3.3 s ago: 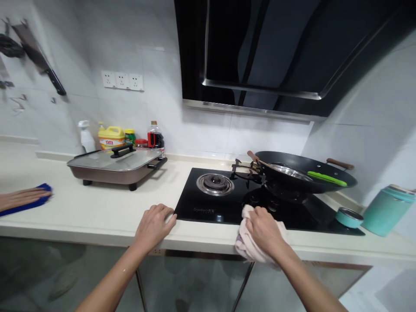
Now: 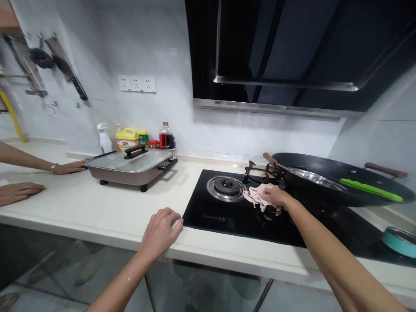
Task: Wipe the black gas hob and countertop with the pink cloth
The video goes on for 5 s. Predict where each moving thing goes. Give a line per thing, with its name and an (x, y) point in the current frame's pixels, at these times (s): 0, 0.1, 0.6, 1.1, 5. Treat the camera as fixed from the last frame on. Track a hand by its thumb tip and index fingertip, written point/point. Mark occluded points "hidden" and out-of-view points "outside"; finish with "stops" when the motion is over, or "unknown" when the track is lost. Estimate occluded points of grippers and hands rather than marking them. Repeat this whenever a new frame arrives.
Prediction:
pink cloth: (261, 197) (257, 196) (216, 227) (220, 236) (75, 226)
left hand: (180, 220)/(180, 223) (179, 219)/(179, 224) (181, 219)/(181, 215) (183, 222)/(181, 212) (80, 225)/(73, 220)
right hand: (259, 195)/(264, 197) (253, 196)/(259, 197) (212, 228)/(220, 223) (221, 232)/(225, 235) unknown

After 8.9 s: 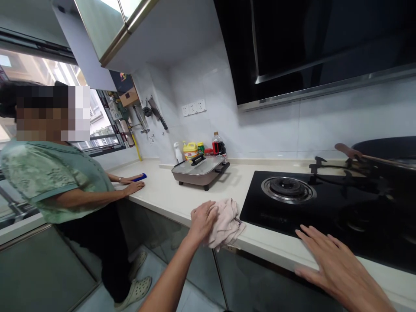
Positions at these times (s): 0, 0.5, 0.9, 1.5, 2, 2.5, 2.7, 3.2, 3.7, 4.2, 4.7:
pink cloth: (222, 223) (229, 228) (212, 223) (266, 248) (205, 224) (201, 224) (233, 234) (282, 248) (259, 244) (301, 258) outside
left hand: (214, 208)/(217, 205) (227, 234)/(228, 217) (210, 229)/(210, 212) (276, 282)/(273, 242) (205, 242)/(205, 221) (207, 239)/(204, 219) (237, 256)/(235, 230) (297, 272)/(297, 247) (226, 203)/(226, 201) (231, 209)/(229, 208) (232, 210)/(230, 209)
right hand: (297, 269)/(297, 234) (298, 270)/(297, 235) (299, 270)/(298, 236) (306, 274)/(297, 242) (305, 276)/(298, 237) (297, 273)/(297, 236) (300, 264)/(298, 232) (275, 267)/(279, 234) (238, 243)/(239, 228) (288, 265)/(282, 244) outside

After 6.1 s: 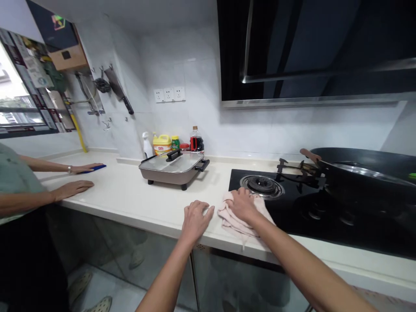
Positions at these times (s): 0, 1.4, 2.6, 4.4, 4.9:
pink cloth: (244, 216) (288, 199) (402, 258) hidden hidden
right hand: (228, 200)/(232, 197) (279, 188)/(281, 189) (382, 231)/(372, 226) unknown

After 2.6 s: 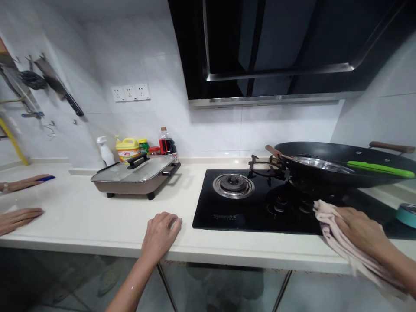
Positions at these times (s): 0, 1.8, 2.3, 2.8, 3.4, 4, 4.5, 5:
pink cloth: (348, 238) hidden hidden (293, 243) (261, 200) (209, 231) (264, 244) (238, 246)

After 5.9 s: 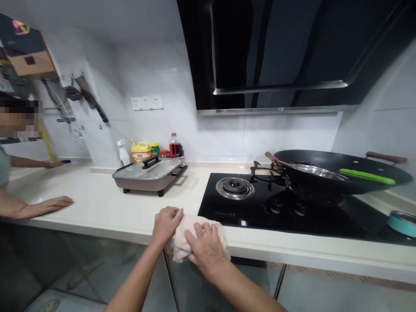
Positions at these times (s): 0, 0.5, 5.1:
pink cloth: (197, 239) (212, 211) (195, 185)
left hand: (181, 210)/(181, 214) (175, 206)/(177, 216) (199, 181)/(193, 177)
right hand: (189, 256)/(186, 232) (206, 204)/(208, 192) unknown

